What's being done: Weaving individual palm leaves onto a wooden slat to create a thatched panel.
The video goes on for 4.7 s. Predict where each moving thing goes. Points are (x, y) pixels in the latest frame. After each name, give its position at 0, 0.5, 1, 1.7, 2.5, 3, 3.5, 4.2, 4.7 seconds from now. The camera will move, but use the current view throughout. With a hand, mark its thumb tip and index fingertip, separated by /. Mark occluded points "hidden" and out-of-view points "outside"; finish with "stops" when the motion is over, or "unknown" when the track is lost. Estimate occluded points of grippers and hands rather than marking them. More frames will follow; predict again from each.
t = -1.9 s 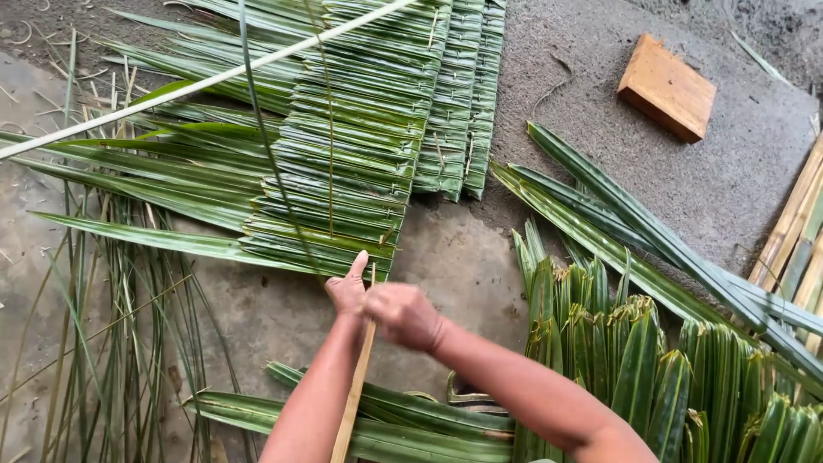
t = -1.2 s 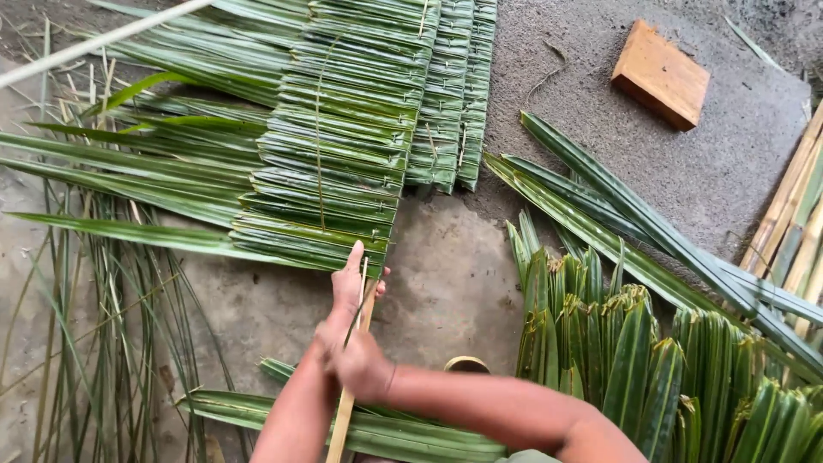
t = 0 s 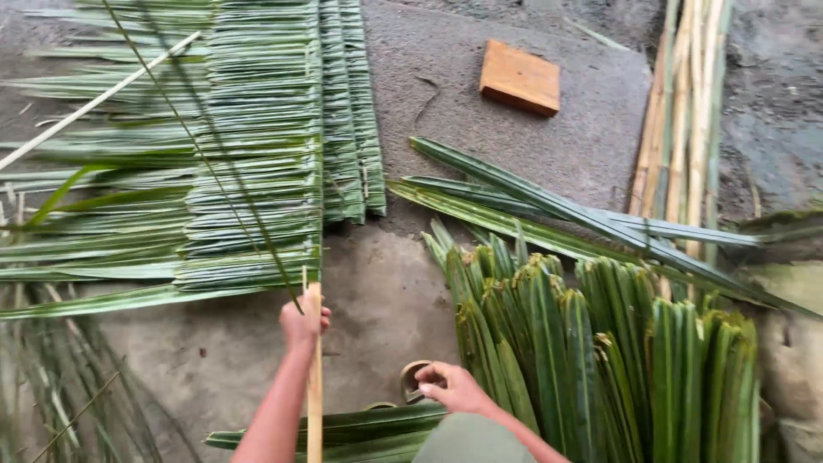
thatched palm panel on wooden slat: (257, 148) (253, 131) stops
pair of long palm leaves: hidden hidden hidden hidden hidden (628, 408) (626, 344) (612, 359) (541, 385)
thin green leaf midrib: (225, 154) hidden hidden hidden hidden (379, 225) stops
left hand: (313, 288)/(325, 299) (253, 373)/(257, 364) outside (526, 390)/(530, 374) (514, 392)/(512, 372) (515, 400)/(507, 378) (514, 397)/(504, 377) (544, 407)/(527, 392) (522, 334)/(519, 332)
right hand: (421, 387)/(416, 378) (468, 418)/(461, 402) (475, 426)/(469, 410) (634, 439)/(645, 421) (611, 436)/(623, 423) (641, 419)/(648, 412) (633, 353)/(647, 345) (585, 372)/(603, 354) (590, 370)/(590, 353)

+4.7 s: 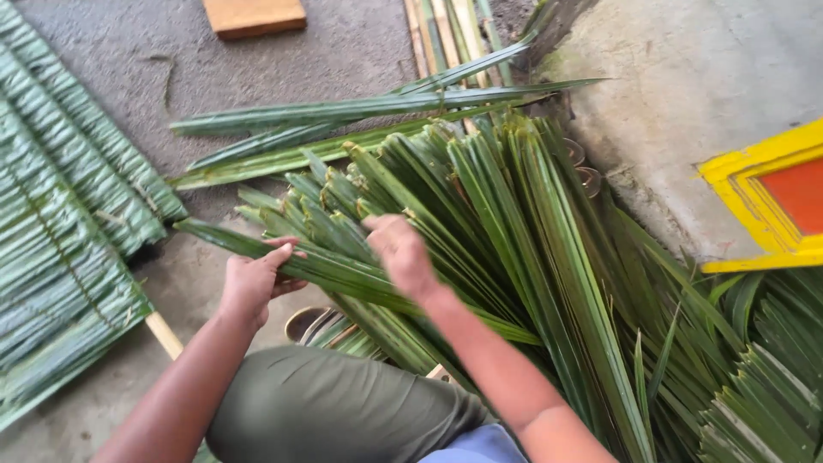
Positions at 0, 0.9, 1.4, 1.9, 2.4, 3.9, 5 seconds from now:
pair of long palm leaves: (337, 273) (316, 288) (308, 262) (295, 258) (274, 246) (140, 349) hidden
left hand: (292, 245)/(295, 244) (285, 268)/(276, 260) (292, 256)/(281, 242) (287, 246)/(275, 230) (279, 235)/(264, 221) (79, 391)/(82, 399) (28, 437)/(30, 422)
right hand: (368, 237)/(365, 223) (296, 243)/(294, 227) (265, 239)/(265, 220) (244, 234)/(247, 216) (222, 219)/(225, 201) (177, 332)/(173, 327) unknown

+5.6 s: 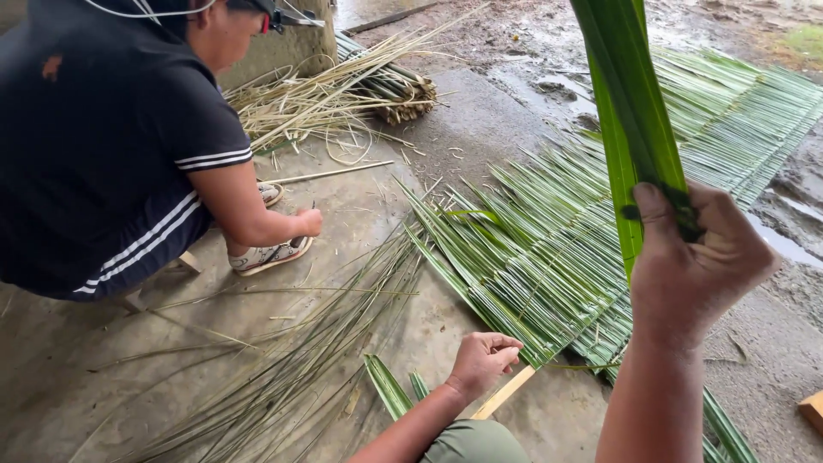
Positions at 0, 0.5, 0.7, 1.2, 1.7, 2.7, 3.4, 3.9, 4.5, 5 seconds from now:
pair of long palm leaves: (639, 141) (590, 159) (559, 215) (564, 256) (560, 351) (523, 381) (527, 384) (524, 387) (525, 384) (518, 380)
left hand: (516, 350)/(524, 350) (520, 331)/(524, 332) (495, 268)/(508, 225) (557, 207)/(552, 212) (534, 302)/(527, 299) (499, 346)/(488, 348) (518, 363)/(502, 366) (508, 369)/(494, 370) stops
right hand: (644, 175)/(657, 186) (623, 221)/(639, 222) (592, 273)/(605, 269) (588, 331)/(598, 329) (604, 405)/(607, 398) (543, 404)/(544, 400) (540, 399)/(542, 394) (541, 402)/(542, 402) (543, 394)/(557, 385) (523, 394)/(524, 392)

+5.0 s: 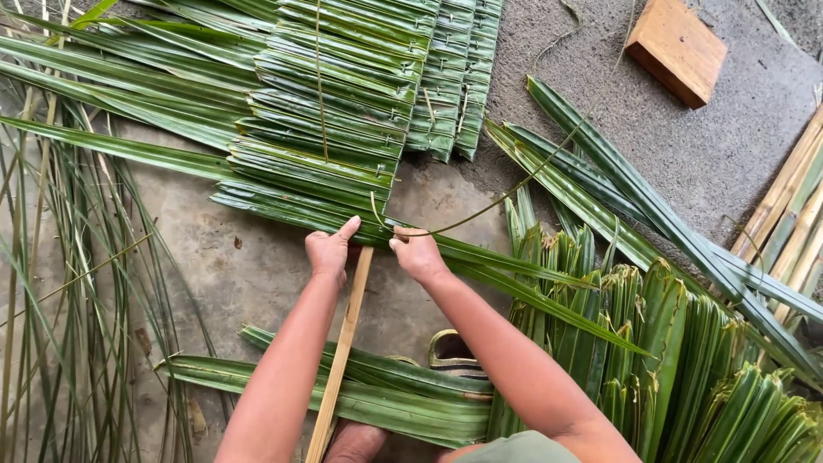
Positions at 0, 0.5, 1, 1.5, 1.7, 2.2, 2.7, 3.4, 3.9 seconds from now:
pair of long palm leaves: (375, 231) (369, 229) (355, 223) (280, 212) (281, 211) (287, 210) stops
left hand: (361, 221)/(340, 239) (363, 215)/(344, 233) (345, 209)/(380, 245) (217, 204)/(203, 208) (308, 207)/(311, 225) (352, 210)/(345, 224) (357, 205)/(345, 219) (348, 216)/(342, 229) (345, 218)/(341, 230)
right hand: (389, 243)/(389, 237) (367, 224)/(372, 224) (358, 217)/(363, 216) (361, 218)/(367, 217) (362, 220)/(369, 217) (371, 211)/(375, 215) (375, 206)/(371, 210) (371, 243)/(368, 247) (386, 237)/(379, 247)

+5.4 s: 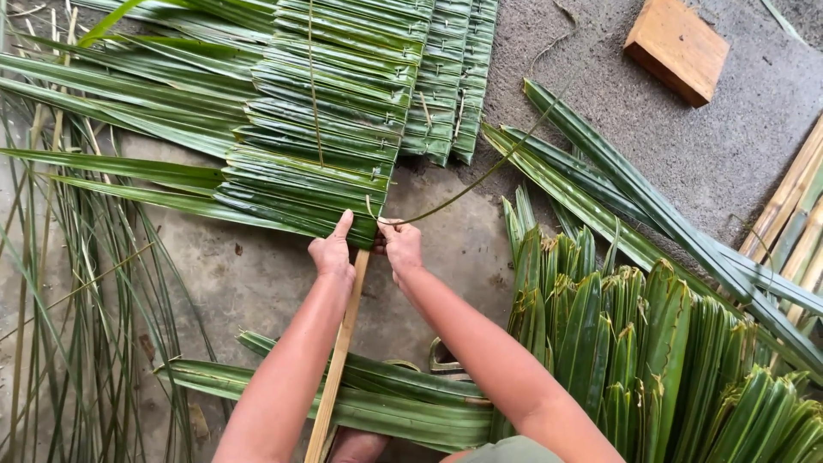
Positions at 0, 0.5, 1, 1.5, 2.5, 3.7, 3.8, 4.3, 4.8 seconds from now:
left hand: (357, 208)/(341, 227) (353, 213)/(338, 234) (360, 215)/(343, 232) (357, 224)/(341, 243) (356, 223)/(340, 234) (349, 216)/(340, 235) (354, 212)/(342, 233) (366, 204)/(349, 217) (369, 205)/(355, 214)
right hand: (375, 218)/(374, 224) (360, 251)/(365, 249) (367, 242)/(370, 241) (370, 248)/(372, 243) (373, 240)/(378, 236) (365, 215)/(371, 206) (365, 218)/(370, 208) (376, 208)/(379, 207) (365, 211)/(370, 209)

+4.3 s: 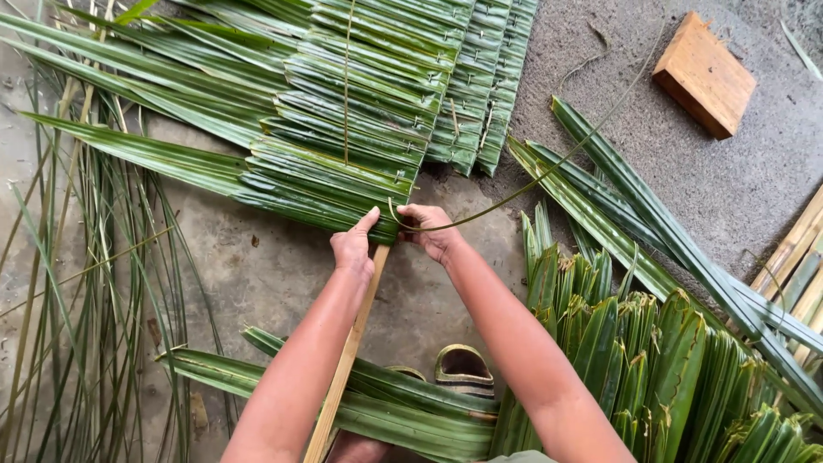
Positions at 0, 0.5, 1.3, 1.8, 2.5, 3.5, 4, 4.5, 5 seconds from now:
thatched palm panel on wooden slat: (360, 109) (360, 111) (368, 109) (364, 109) (356, 106) (361, 110) (362, 94) (365, 88) (357, 95)
pair of long palm leaves: (302, 201) (303, 200) (306, 204) (306, 201) (297, 198) (299, 196) (292, 193) stops
thin tan stitching strip: (346, 84) (346, 84) (346, 84) (362, 121) (768, 350) (643, 452) (622, 446) (584, 402) (312, 353)
right hand: (395, 209)/(397, 209) (383, 212)/(388, 210) (370, 167)/(369, 150) (347, 146)/(353, 149) (389, 201)/(391, 202) (379, 208)/(386, 212) (379, 205)/(384, 203) (376, 214)/(379, 213) (392, 221)/(391, 224)

